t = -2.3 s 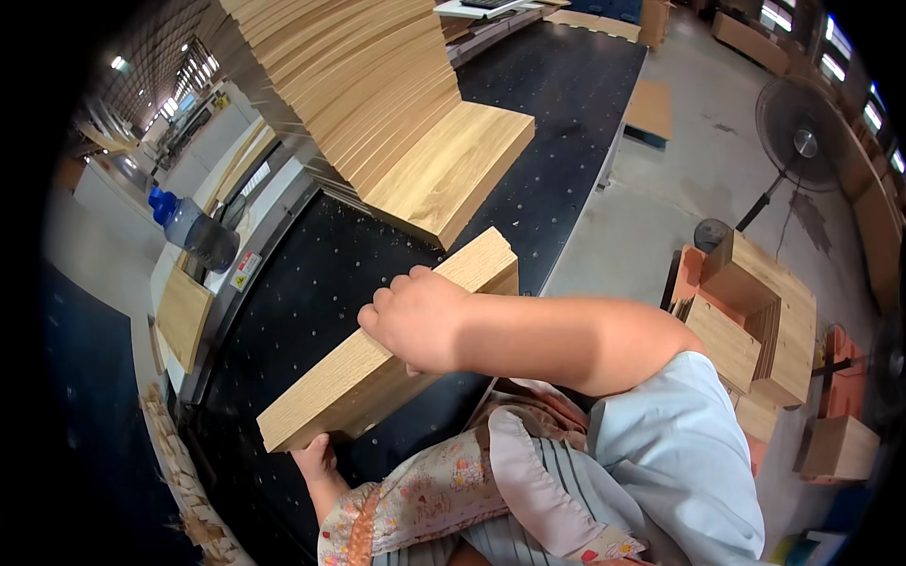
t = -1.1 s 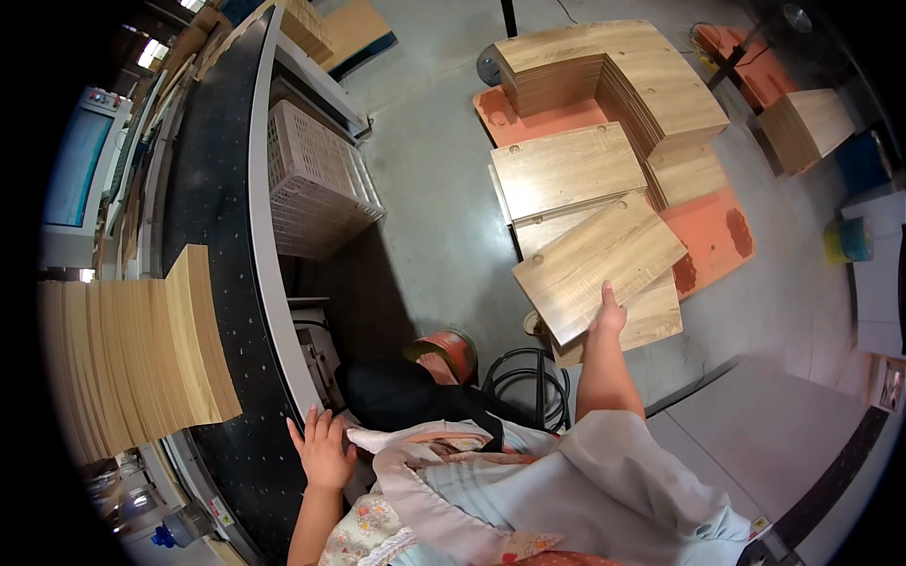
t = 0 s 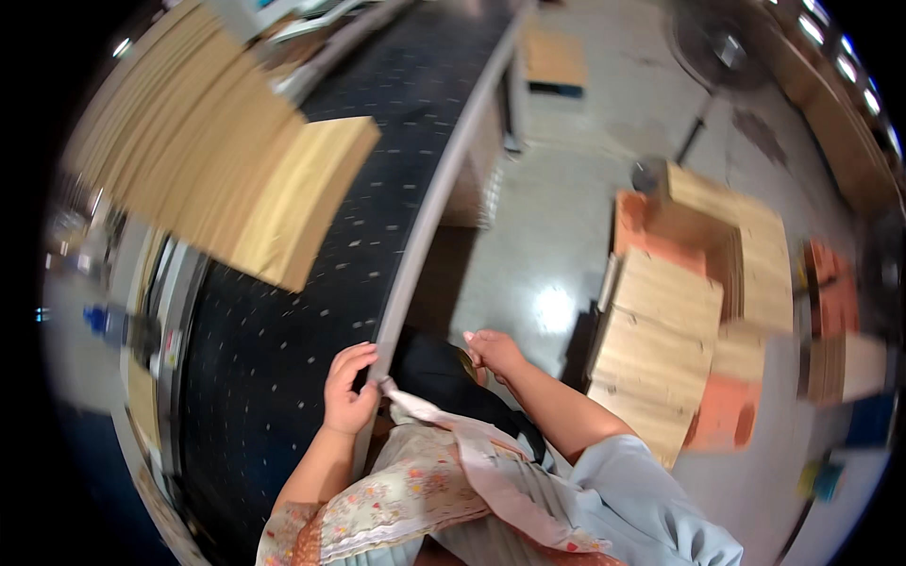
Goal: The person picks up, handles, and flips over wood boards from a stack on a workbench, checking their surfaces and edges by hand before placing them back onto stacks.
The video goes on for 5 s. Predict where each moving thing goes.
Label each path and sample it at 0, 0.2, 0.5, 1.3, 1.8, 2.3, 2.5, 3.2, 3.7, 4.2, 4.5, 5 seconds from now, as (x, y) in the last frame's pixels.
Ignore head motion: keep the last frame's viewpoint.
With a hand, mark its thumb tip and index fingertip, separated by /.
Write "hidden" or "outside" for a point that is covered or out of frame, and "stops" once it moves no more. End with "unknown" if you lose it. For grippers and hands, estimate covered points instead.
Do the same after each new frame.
light oak board: (300, 195) (300, 195) (300, 195) (297, 199) (295, 199) (298, 198) (303, 195) (330, 185) (314, 228) (289, 334) (287, 342) (290, 380)
left hand: (370, 382)/(376, 360) (343, 409)/(338, 390) (300, 444)/(285, 430) (289, 448)/(272, 436) (292, 447)/(276, 437) (293, 448)/(277, 438) (296, 446)/(279, 437) (293, 443)/(278, 435) (274, 437)/(287, 439) (267, 440)/(270, 428) (286, 435)/(296, 417) (301, 473)/(294, 451)
right hand: (467, 334)/(473, 347) (400, 338)/(398, 344) (310, 436)/(329, 432) (307, 271)/(283, 241) (313, 276)/(283, 240) (315, 269)/(285, 240) (318, 266)/(293, 235) (360, 230)/(360, 216) (338, 277)/(340, 273) (312, 422)/(304, 400) (313, 431)/(303, 416) (328, 343)/(322, 323)

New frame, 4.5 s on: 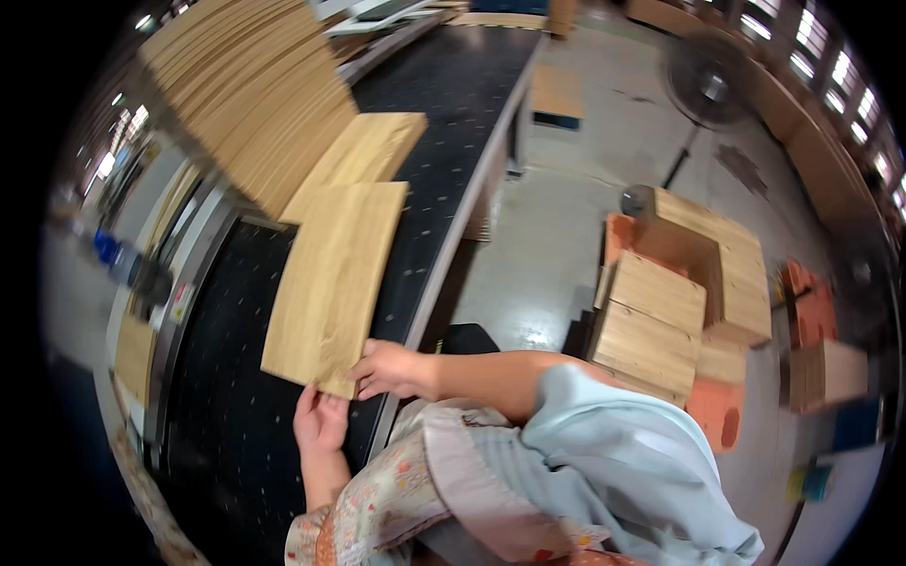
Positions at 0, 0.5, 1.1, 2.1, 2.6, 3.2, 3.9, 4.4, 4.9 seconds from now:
light oak board: (334, 283) (311, 324) (270, 348) (287, 363) (281, 364) (276, 370) (250, 427) (219, 392) (216, 417)
left hand: (308, 384)/(321, 368) (321, 423)/(313, 402) (314, 463)/(290, 445) (254, 486)/(246, 487) (268, 469)/(258, 461) (316, 444)/(283, 426) (295, 418)/(289, 394) (216, 396)/(195, 375) (235, 386)/(199, 370)
right hand: (347, 372)/(334, 361) (376, 288)/(369, 274) (362, 332)/(335, 323) (361, 337)/(344, 339) (350, 337)/(334, 333) (342, 335)/(328, 333) (331, 379)/(314, 360) (353, 418)/(329, 400) (363, 423)/(347, 416)

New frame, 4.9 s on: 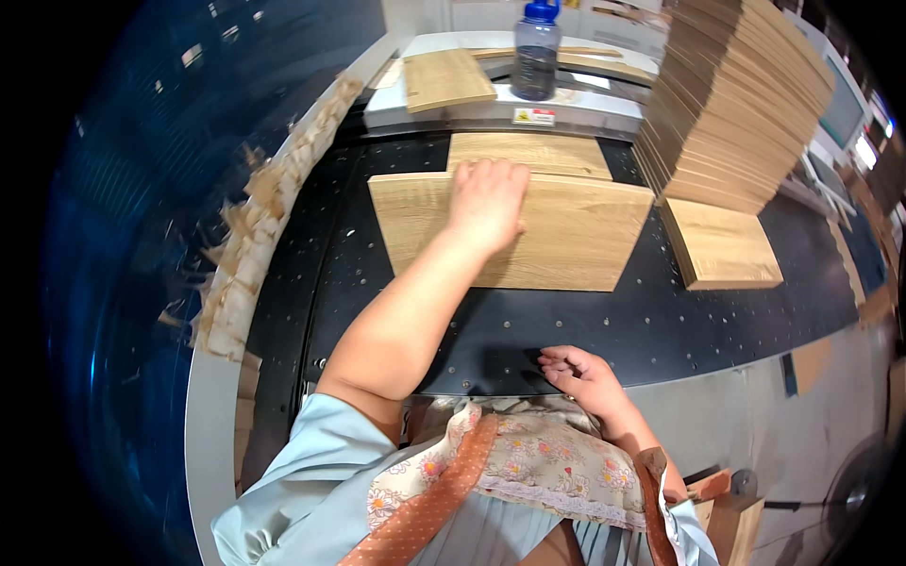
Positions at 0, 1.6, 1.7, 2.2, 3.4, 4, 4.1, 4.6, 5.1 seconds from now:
light oak board: (512, 231) (437, 141) (438, 145) (436, 155) (421, 144) (402, 144) (407, 143) (427, 146) (385, 149)
light oak board: (529, 153) (572, 228) (572, 234) (567, 300) (555, 302) stops
left hand: (520, 224)/(517, 178) (381, 171)/(387, 168) (385, 171)/(391, 169) (408, 183)/(399, 177) (474, 211)/(458, 183) (442, 184)/(422, 165) (441, 185)/(422, 164) (466, 200)/(461, 174) (545, 302)/(548, 261)
right hand: (547, 374)/(542, 352) (583, 321)/(589, 288) (587, 333)/(593, 299) (669, 359)/(679, 341) (682, 359)/(686, 352) (682, 361)/(686, 354) (681, 363)/(684, 355) (665, 354)/(669, 342) (685, 285)/(717, 277)

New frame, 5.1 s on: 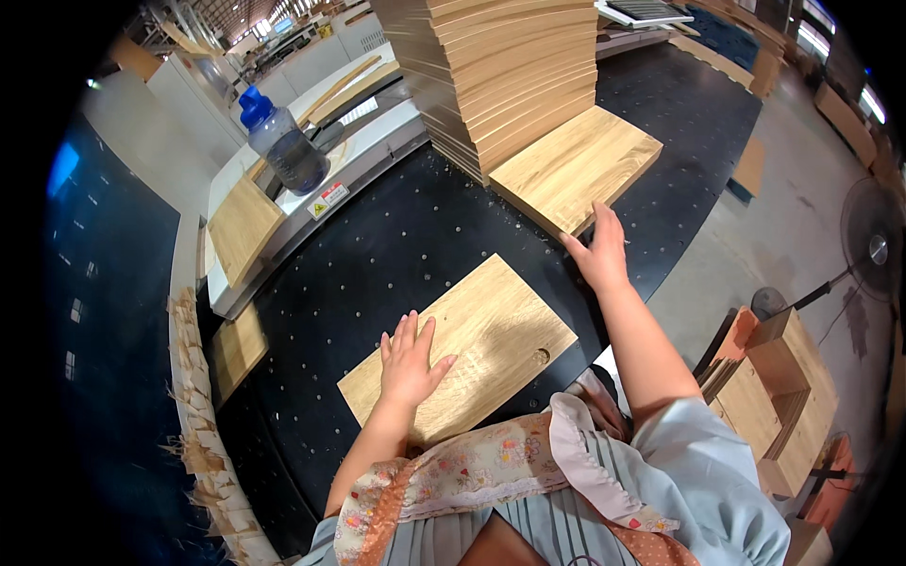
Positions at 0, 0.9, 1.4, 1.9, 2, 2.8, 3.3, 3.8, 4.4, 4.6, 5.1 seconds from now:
light oak board: (578, 167) (579, 186) (561, 194) (472, 204) (450, 224) (331, 332) (344, 313) (342, 310) (331, 319) (335, 321) (344, 329)
left hand: (452, 360)/(429, 322) (448, 352)/(430, 323) (433, 344)/(418, 320) (409, 323)/(379, 287) (410, 325)/(371, 285) (440, 383)/(420, 329) (433, 384)/(419, 343) (424, 379)/(398, 333) (374, 395)/(354, 346) (368, 403)/(351, 353) (363, 414)/(347, 361)
right hand: (566, 241)/(593, 207) (609, 246)/(599, 234) (584, 295)/(573, 248) (520, 328)/(512, 300) (513, 338)/(504, 313) (489, 349)/(446, 332) (495, 359)/(466, 309) (508, 334)/(513, 255) (556, 270)/(552, 269) (552, 276)/(554, 297) (544, 282)/(546, 295)

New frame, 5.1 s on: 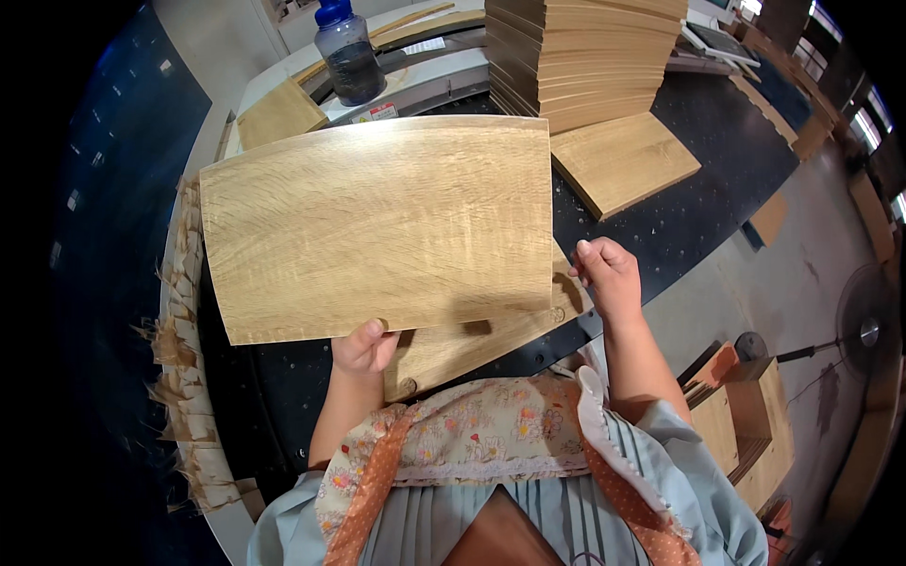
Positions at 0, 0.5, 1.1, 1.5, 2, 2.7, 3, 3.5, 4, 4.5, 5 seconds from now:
light oak board: (382, 229) (384, 225) (400, 223) (408, 231) (355, 221) (482, 188) (468, 189) (468, 189) (460, 191) (466, 194) (493, 201)
left hand: (373, 325)/(369, 267) (371, 323)/(366, 264) (363, 321)/(369, 265) (356, 319)/(365, 267) (393, 300)/(379, 255) (495, 284)/(511, 227) (534, 311)/(524, 240) (555, 320)/(556, 240) (552, 291)/(579, 243) (546, 291)/(567, 251) (540, 295)/(559, 262)
right hand: (581, 244)/(578, 257) (544, 285)/(530, 239) (578, 246)/(553, 245) (584, 222)/(572, 244) (489, 318)/(482, 249) unknown

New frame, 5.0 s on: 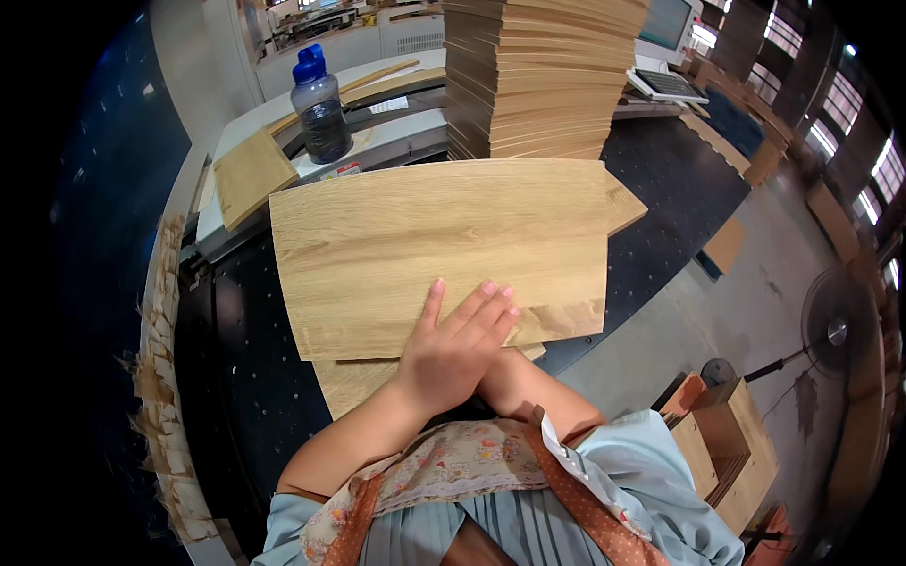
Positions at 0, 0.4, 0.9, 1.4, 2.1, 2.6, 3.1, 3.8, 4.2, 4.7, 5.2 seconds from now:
light oak board: hidden hidden hidden hidden hidden hidden (314, 227) (355, 215) (367, 223) (439, 331) (443, 341)
light oak board: (446, 258) (452, 252) (416, 272) (364, 331) (363, 327) (367, 332) (364, 332) (328, 319) (327, 320) (308, 303) (311, 282)
left hand: (491, 340)/(506, 310) (448, 389)/(457, 374) (352, 340)/(367, 308) (336, 378)/(343, 349) (344, 372)/(352, 349) (348, 375)/(358, 350) (346, 379)/(354, 354) (317, 376)/(318, 354) (312, 379)/(321, 354) (281, 352)/(286, 327) (277, 302)/(282, 291)

